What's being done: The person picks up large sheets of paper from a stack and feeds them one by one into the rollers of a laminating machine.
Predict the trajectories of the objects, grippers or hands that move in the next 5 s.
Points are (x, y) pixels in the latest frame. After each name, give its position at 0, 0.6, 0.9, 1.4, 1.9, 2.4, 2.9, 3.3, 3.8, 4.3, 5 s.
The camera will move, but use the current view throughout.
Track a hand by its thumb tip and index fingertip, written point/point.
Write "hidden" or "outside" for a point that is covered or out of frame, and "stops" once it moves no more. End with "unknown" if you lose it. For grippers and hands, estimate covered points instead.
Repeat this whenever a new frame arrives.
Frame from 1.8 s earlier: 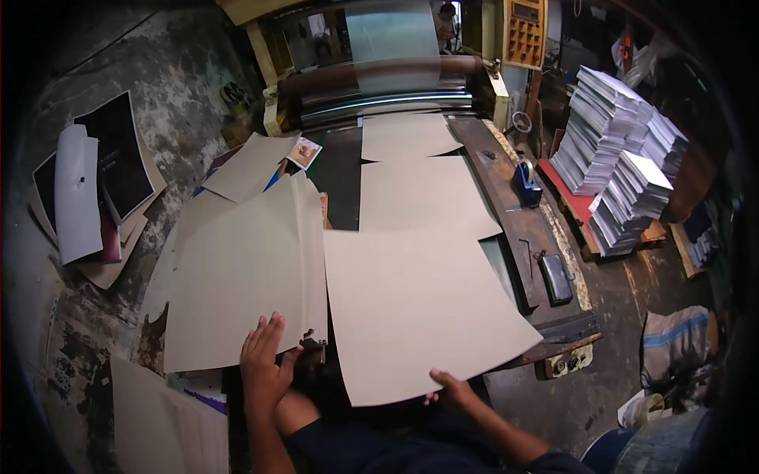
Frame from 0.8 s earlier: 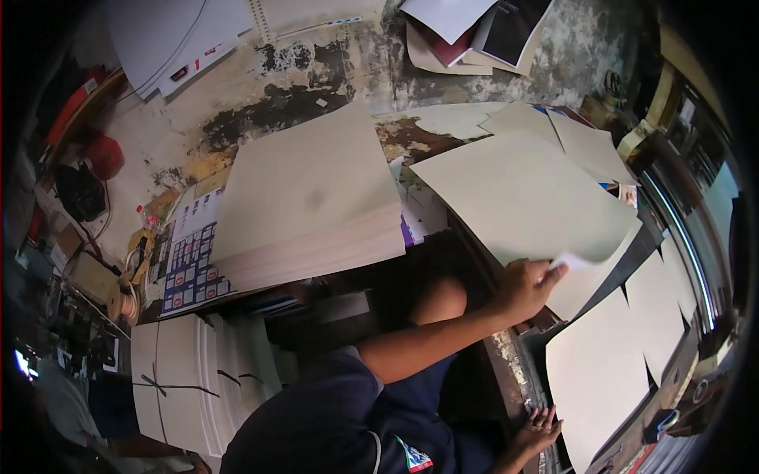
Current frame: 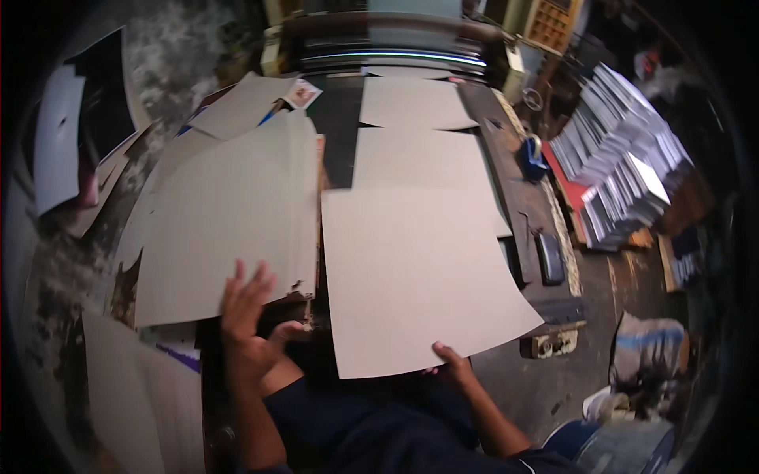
large beige paper sheet: (421, 278) (423, 293) (412, 274) (410, 248) (431, 214) (419, 85) stops
large beige paper sheet: (223, 231) (237, 255) (237, 280) (225, 248) (227, 224) (224, 207) (402, 249) (432, 291) (434, 233) (440, 114) (440, 114)
large beige paper sheet: hidden hidden hidden hidden hidden hidden (227, 213) (228, 214) (205, 213) (392, 246) (431, 288)
large beige paper sheet: hidden hidden hidden hidden hidden hidden hidden hidden hidden (197, 229) (223, 224)
left hand: (309, 329)/(280, 279) (254, 274)/(255, 274) (265, 269)/(265, 286) (271, 266)/(265, 269) (277, 284)/(271, 275) (246, 289)/(251, 278) (320, 336)/(295, 287) (272, 289)/(265, 274) (230, 273)/(245, 268) (357, 372)/(354, 350) (254, 258)/(249, 253)
right hand: (438, 343)/(427, 352) (443, 350)/(428, 356) (464, 326)/(446, 329) (420, 304)/(423, 285) (417, 207)/(428, 190) (423, 244)/(413, 242) (432, 319)/(421, 323) (426, 362)/(412, 364) (445, 294)/(429, 298) (469, 309)/(446, 303) (447, 350)/(435, 360)

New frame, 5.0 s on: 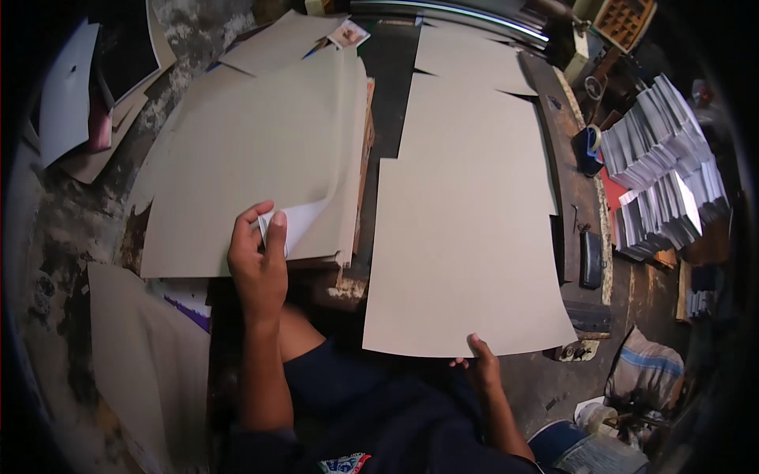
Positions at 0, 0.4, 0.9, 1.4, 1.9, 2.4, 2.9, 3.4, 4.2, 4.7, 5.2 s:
large beige paper sheet: (468, 261) (469, 275) (466, 229) (458, 199) (476, 117) stops
large beige paper sheet: (243, 172) (252, 164) (247, 160) (266, 143) (342, 115) (518, 275) (547, 301) (522, 232) (504, 83) stops
large beige paper sheet: hidden hidden hidden hidden hidden (361, 144) (268, 156) (245, 158) (239, 163) (440, 211) (474, 275)
large beige paper sheet: hidden hidden hidden hidden hidden hidden hidden hidden hidden (206, 194) (256, 160)
left hand: (280, 214)/(273, 206) (292, 251)/(267, 238) (268, 256)/(269, 256) (231, 236)/(231, 222) (255, 238)/(252, 229) (321, 303)/(315, 250) (296, 274)/(282, 241) (285, 255)/(289, 240) (207, 230)/(232, 221) (377, 360)/(370, 341) (309, 284)/(293, 244)
right hand: (477, 333)/(461, 340) (464, 349)/(445, 356) (483, 293)/(458, 295) (468, 278)/(468, 269) (462, 264)/(445, 246) (452, 305)/(433, 304) (448, 351)/(431, 354) (473, 295)/(456, 292) (577, 353)/(585, 345) (507, 297)/(483, 286) (456, 349)/(439, 353)

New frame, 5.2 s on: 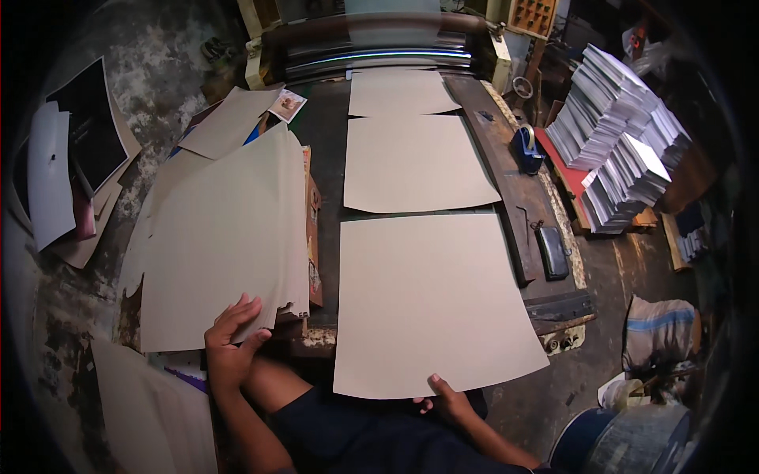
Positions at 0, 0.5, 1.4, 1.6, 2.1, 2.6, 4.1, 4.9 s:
large beige paper sheet: (429, 302) (427, 260) (402, 174) stops
large beige paper sheet: (213, 243) (205, 244) (386, 278) (386, 312) (413, 317) (426, 291) (387, 60) (387, 60)
large beige paper sheet: hidden hidden (215, 257) (215, 257) (215, 257) (215, 257) (425, 301) (422, 285)
left hand: (274, 335)/(257, 305) (205, 302)/(224, 301) (461, 453)/(456, 429) outside outside (276, 309)/(262, 272) (288, 347)/(265, 309) (256, 320)/(262, 312)
right hand: (433, 373)/(420, 381) (448, 323)/(428, 329) (451, 349)/(437, 357) (447, 365)/(436, 373) (446, 380)/(432, 391) (447, 354)/(430, 362) (440, 355)/(428, 366) (445, 352)/(426, 357)

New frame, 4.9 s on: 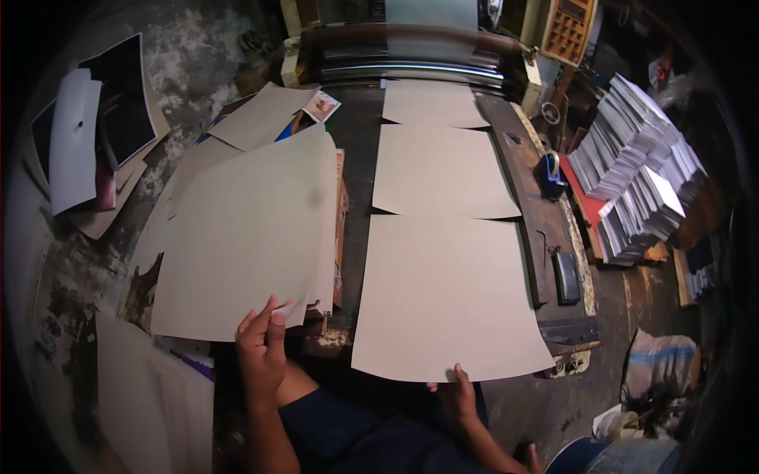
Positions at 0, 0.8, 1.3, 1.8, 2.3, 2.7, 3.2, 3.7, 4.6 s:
large beige paper sheet: (448, 296) (457, 239) (457, 239) (457, 239) (451, 163) (451, 108) stops
large beige paper sheet: (240, 243) (243, 236) (243, 236) (243, 236) (251, 229) (276, 214) (431, 274) (444, 232) (446, 99)
large beige paper sheet: hidden hidden hidden hidden hidden hidden (239, 225) (234, 231) (379, 229)
left hand: (281, 314)/(287, 307) (426, 385)/(450, 411) (381, 361)/(420, 404) (303, 382)/(297, 358) (277, 335)/(277, 323) (262, 335)/(271, 324) (307, 344)/(269, 261) (302, 332)/(300, 292) (343, 368)/(344, 356)
right hand: (457, 365)/(437, 368) (450, 378)/(404, 365) (420, 399)/(392, 368) (381, 254)/(378, 229) (444, 177)/(463, 171) (431, 224)/(407, 221) (417, 344)/(407, 348) (437, 279)/(427, 285) (435, 292)/(409, 301)

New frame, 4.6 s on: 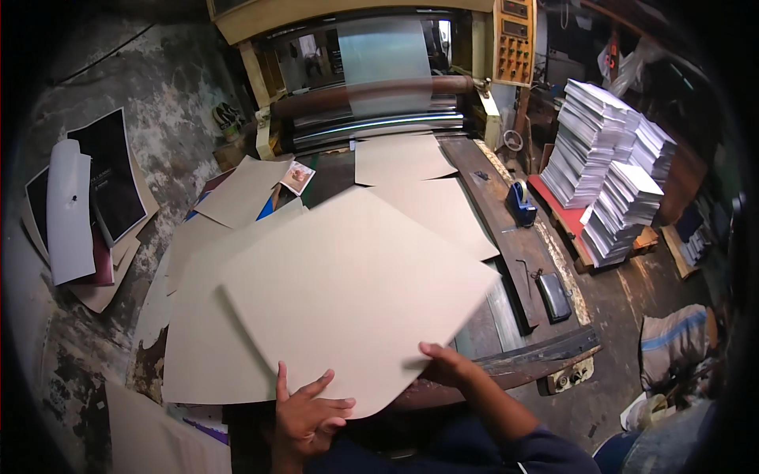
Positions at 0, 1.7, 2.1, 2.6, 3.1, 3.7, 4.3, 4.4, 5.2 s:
large beige paper sheet: (356, 296) (388, 177) stops
large beige paper sheet: (204, 332) (339, 306) (432, 349) (441, 328) (419, 240) stops
large beige paper sheet: hidden (198, 335) (198, 335) (244, 308) (274, 297) (432, 342) (440, 363) (436, 356) (409, 305)
large beige paper sheet: hidden hidden hidden hidden hidden (247, 308) (249, 311) (246, 312) (230, 315)
left hand: (344, 417)/(346, 408) (339, 419)/(344, 420) (316, 401)/(292, 368) (274, 372)/(277, 368) (253, 378)/(260, 364) (330, 407)/(304, 368) (295, 383)/(288, 364) (279, 372)/(282, 360) (275, 362)/(277, 349)
right hand: (422, 340)/(401, 352) (451, 340)/(420, 333) (447, 403)/(437, 409) (453, 383)/(438, 389) (454, 370)/(451, 363) (452, 400)/(441, 407) (456, 437)/(442, 445) (458, 427)/(442, 433) (463, 389)/(464, 377)

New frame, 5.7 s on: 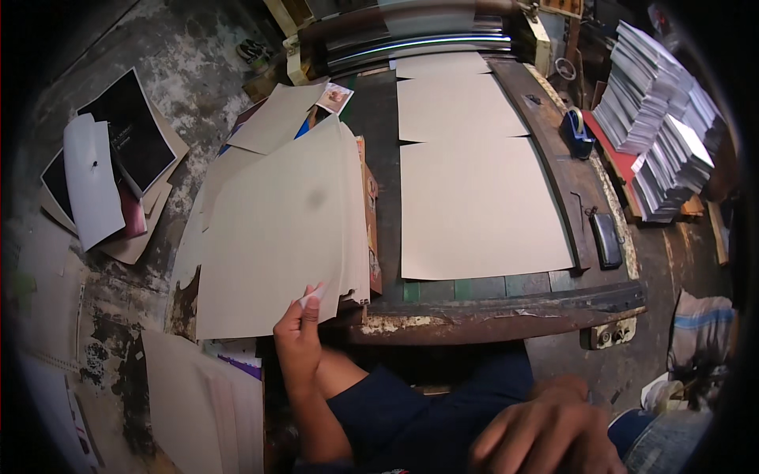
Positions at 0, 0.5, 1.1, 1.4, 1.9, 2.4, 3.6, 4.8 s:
large beige paper sheet: (273, 231) (339, 219) (487, 283) (491, 276) (488, 227) (514, 159) stops
large beige paper sheet: hidden (271, 231) (271, 231) (271, 231) (257, 227) (424, 240) (491, 283) (560, 190)
large beige paper sheet: hidden hidden hidden hidden hidden (241, 249) (276, 232) (499, 241)
left hand: (305, 298)/(314, 298) (356, 342)/(364, 334) (366, 336)/(317, 261) (351, 328)/(330, 280) (255, 290)/(279, 283) (392, 370)/(392, 363) (302, 294)/(314, 291) (383, 365)/(393, 340)
right hand: outside (494, 297)/(464, 287) (491, 350)/(478, 356) (493, 347)/(477, 351) (497, 295)/(482, 300) (510, 301)/(490, 296) (505, 351)/(486, 355) (489, 301)/(467, 300)

